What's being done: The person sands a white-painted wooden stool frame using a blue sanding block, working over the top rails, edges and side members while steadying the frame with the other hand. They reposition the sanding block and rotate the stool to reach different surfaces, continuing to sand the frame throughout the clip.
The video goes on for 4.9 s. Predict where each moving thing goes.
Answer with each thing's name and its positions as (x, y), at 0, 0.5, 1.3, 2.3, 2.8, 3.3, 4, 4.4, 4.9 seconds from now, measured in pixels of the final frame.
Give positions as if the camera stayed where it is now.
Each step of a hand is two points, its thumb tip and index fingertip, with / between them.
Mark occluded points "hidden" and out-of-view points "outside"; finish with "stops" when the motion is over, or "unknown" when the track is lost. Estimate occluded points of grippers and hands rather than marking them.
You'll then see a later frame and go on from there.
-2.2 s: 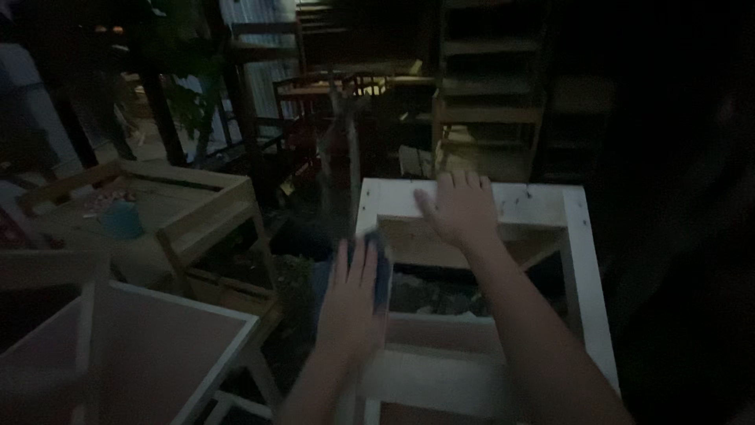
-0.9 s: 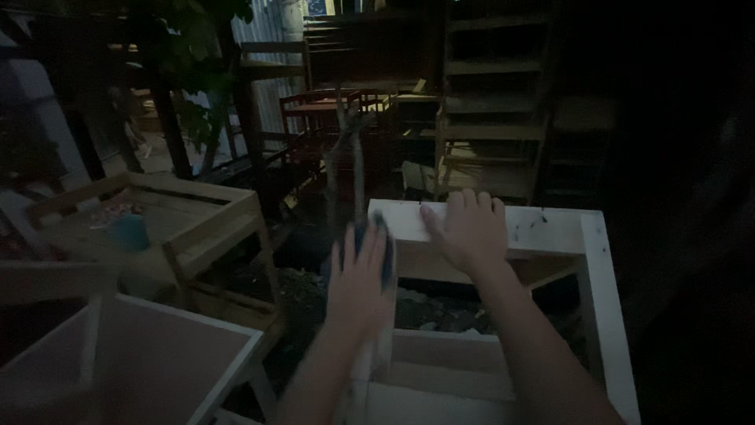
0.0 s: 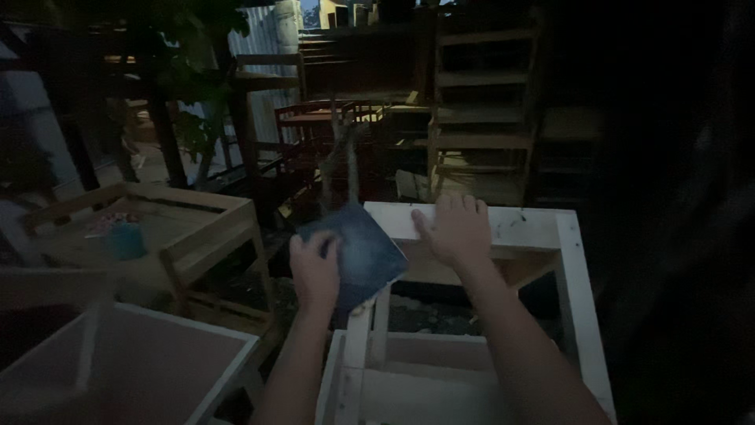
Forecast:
blue sandpaper pad: (354, 254) (362, 248) (355, 282) (360, 238) (345, 240) (345, 260) (358, 223) (351, 320) (350, 311)
left hand: (339, 242)/(324, 234) (393, 270)/(354, 234) (387, 321)/(372, 251) (354, 251)/(356, 241) (381, 270)/(368, 234) (388, 270)/(367, 239) (388, 244)/(368, 216) (383, 361)/(365, 322) (385, 343)/(372, 300)

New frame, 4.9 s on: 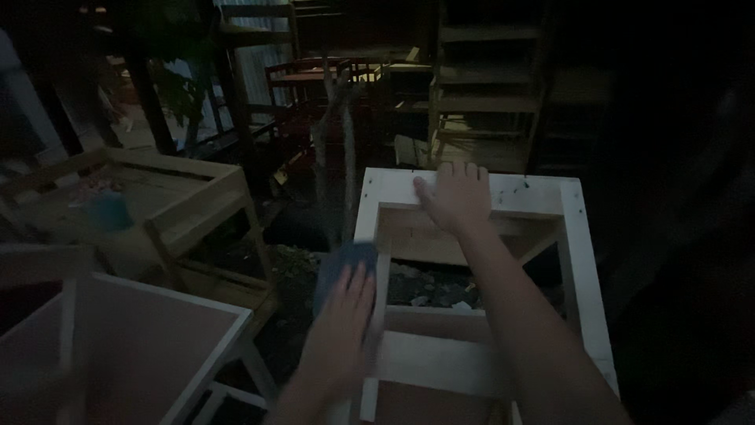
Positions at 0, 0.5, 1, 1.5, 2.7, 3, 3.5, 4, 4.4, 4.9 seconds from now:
white wooden stool: (474, 295) (476, 292) (476, 287) (476, 291) (471, 290) (460, 287) (459, 281) (479, 294) (494, 305) (509, 344)
blue sandpaper pad: (346, 281) (349, 262) (358, 224) (362, 212) (340, 269) (383, 230) (395, 244) (478, 243) (400, 264) (407, 294)
left hand: (382, 312)/(368, 269) (380, 291)/(368, 251) (380, 251)/(364, 218) (383, 246)/(365, 213) (375, 295)/(365, 260) (382, 265)/(382, 256) (355, 205)/(349, 199) (363, 218)/(369, 241) (376, 232)/(382, 254) (373, 271)/(385, 299)
right hand: (419, 182)/(449, 177) (419, 183)/(450, 175) (418, 187)/(448, 178) (416, 190)/(447, 179) (411, 188)/(439, 177) (416, 218)/(407, 162) (412, 229)/(428, 221) (463, 254)/(472, 245) (366, 286)/(406, 247) (392, 285)/(400, 272)

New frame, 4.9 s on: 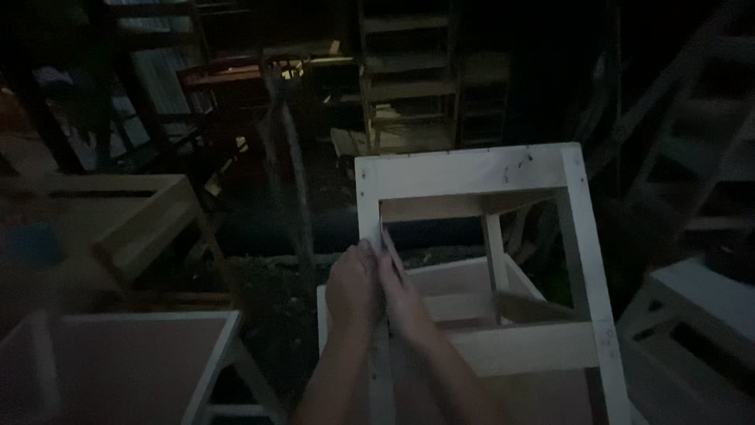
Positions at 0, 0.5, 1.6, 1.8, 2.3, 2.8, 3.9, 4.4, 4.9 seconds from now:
white wooden stool: (481, 277) (483, 290) (481, 295) (492, 296) stops
blue sandpaper pad: (392, 257) (380, 257) (385, 286) (395, 284) (403, 282) (404, 282) (400, 305) (390, 297) (394, 261)
left hand: (358, 244)/(371, 268) (364, 259)/(357, 269) (353, 244)/(338, 225) (361, 244)/(348, 224) (373, 248)/(361, 222) (367, 249)/(354, 226) (364, 245)/(354, 223) (363, 248)/(353, 224) (362, 250)/(352, 230)
right hand: (380, 250)/(379, 242) (379, 241)/(365, 247) (376, 266)/(362, 273) (387, 257)/(370, 270) (408, 264)/(402, 279) (422, 255)/(390, 264) (389, 275)/(360, 286) (387, 269)/(388, 262) (388, 253)/(363, 272)

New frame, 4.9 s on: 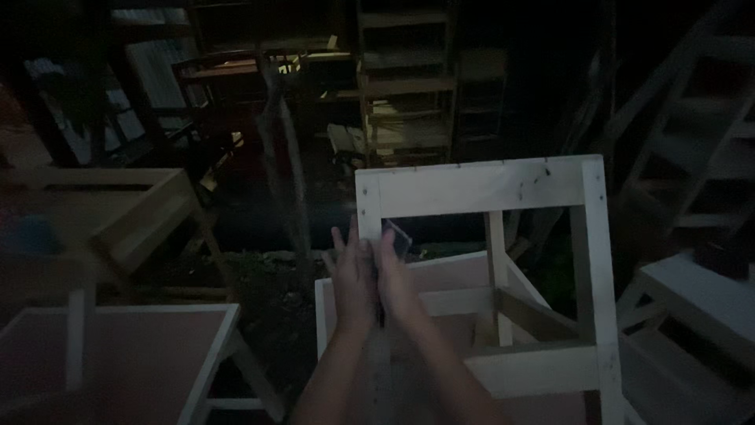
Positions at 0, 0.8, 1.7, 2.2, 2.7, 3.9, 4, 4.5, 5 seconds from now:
blue sandpaper pad: (393, 254) (396, 293) (401, 296) (384, 303) (404, 276) (400, 236) (400, 252) (396, 269) (409, 297)
left hand: (363, 243)/(352, 224) (369, 247)/(356, 224) (370, 236)/(360, 215) (368, 237)/(361, 213) (368, 235)/(358, 218) (369, 229)/(363, 211) (369, 228)/(358, 209) (368, 228)/(355, 211) (386, 228)/(359, 211)
right hand: (388, 246)/(363, 265) (391, 270)/(382, 280) (403, 268)/(384, 294) (357, 303)/(384, 267) (404, 272)/(379, 283) (395, 247)/(372, 258) (390, 249)/(374, 260) (391, 247)/(370, 256) (419, 274)/(410, 285)

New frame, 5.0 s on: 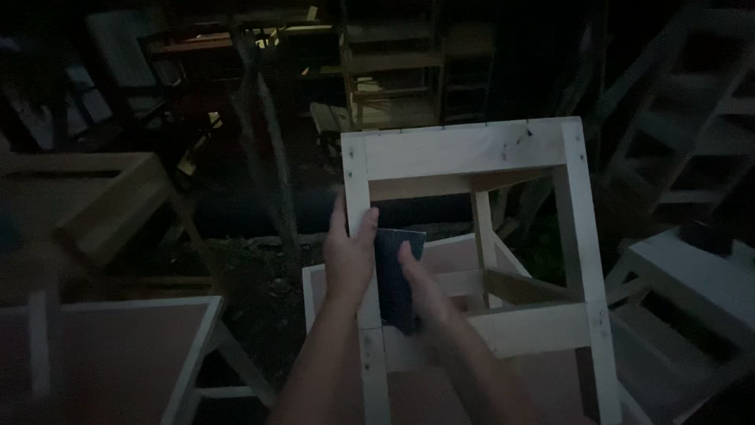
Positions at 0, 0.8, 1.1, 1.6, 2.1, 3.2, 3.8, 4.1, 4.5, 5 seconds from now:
white wooden stool: (474, 254) (458, 234) (450, 227) (452, 226) (455, 226) (473, 254) (474, 256) (477, 262) (479, 261) (469, 259)
blue sandpaper pad: (399, 277) (457, 230) (432, 275) (482, 265) (519, 267) (385, 226) (394, 250) (383, 247) (398, 254) (378, 242)
left hand: (373, 209)/(345, 193) (378, 255)/(350, 239) (369, 248)/(345, 231) (376, 238)/(350, 228) (372, 222)/(356, 228) (376, 228)/(343, 206) (378, 236)/(344, 215) (380, 246)/(345, 220) (378, 240)/(344, 214) (371, 243)/(339, 217)
right hand: (408, 254)/(399, 266) (436, 278)/(439, 210) (387, 298)/(402, 252) (428, 287)/(451, 266) (472, 287)/(479, 235) (406, 226)/(382, 237) (393, 265)/(388, 258) (392, 279)/(382, 277) (396, 286)/(386, 271) (380, 263)/(372, 259)

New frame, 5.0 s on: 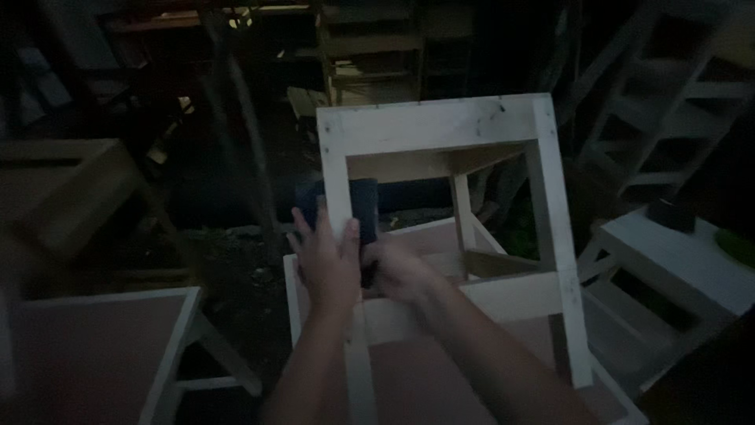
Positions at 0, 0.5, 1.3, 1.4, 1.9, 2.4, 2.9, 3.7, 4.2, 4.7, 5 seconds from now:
white wooden stool: (448, 238) (458, 245) (467, 245) (468, 245) (459, 243) (453, 231) (426, 199) stops
blue sandpaper pad: (360, 224) (367, 230) (370, 213) (371, 212) (377, 237) (402, 215) (442, 235) (412, 235) (409, 246) (414, 247) (501, 242)
left hand: (352, 226)/(320, 201) (361, 232)/(326, 205) (367, 234)/(332, 209) (367, 236)/(331, 211) (362, 226)/(327, 202) (362, 227)/(327, 203) (355, 211)/(333, 198) (350, 207)/(331, 198) (348, 209)/(328, 200) (355, 214)/(330, 211) (356, 218)/(328, 211)
right hand: (362, 245)/(354, 242) (370, 212)/(347, 228) (383, 205)/(354, 224) (384, 207)/(358, 225) (380, 210)/(359, 223) (422, 211)/(417, 229) (419, 264)/(417, 224) (386, 256)/(371, 208) (371, 278)/(362, 224) (389, 270)/(378, 223) (450, 258)/(469, 203)

